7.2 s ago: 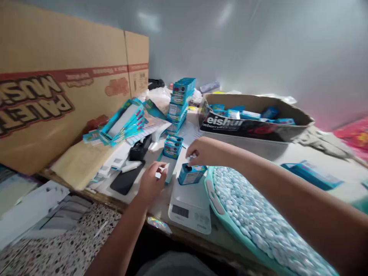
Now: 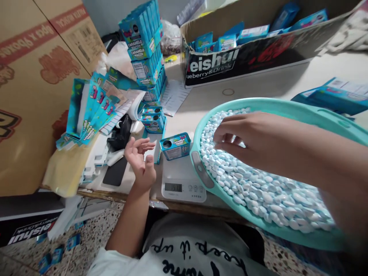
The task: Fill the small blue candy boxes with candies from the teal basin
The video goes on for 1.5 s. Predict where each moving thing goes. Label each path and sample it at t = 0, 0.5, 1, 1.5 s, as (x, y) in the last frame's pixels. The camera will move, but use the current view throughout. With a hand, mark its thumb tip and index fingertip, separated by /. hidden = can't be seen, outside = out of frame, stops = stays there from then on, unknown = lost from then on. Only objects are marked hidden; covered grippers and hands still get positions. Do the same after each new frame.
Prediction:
left hand: (161, 153)/(144, 136) (159, 149)/(158, 138) (160, 150)/(159, 140) (167, 150)/(161, 143)
right hand: (227, 140)/(229, 146) (182, 136)/(181, 138) (209, 132)/(206, 136) (205, 141)/(203, 148)

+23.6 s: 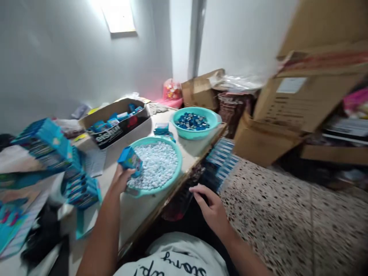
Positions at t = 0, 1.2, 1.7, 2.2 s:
small blue candy box: (131, 161) hidden hidden (130, 175)

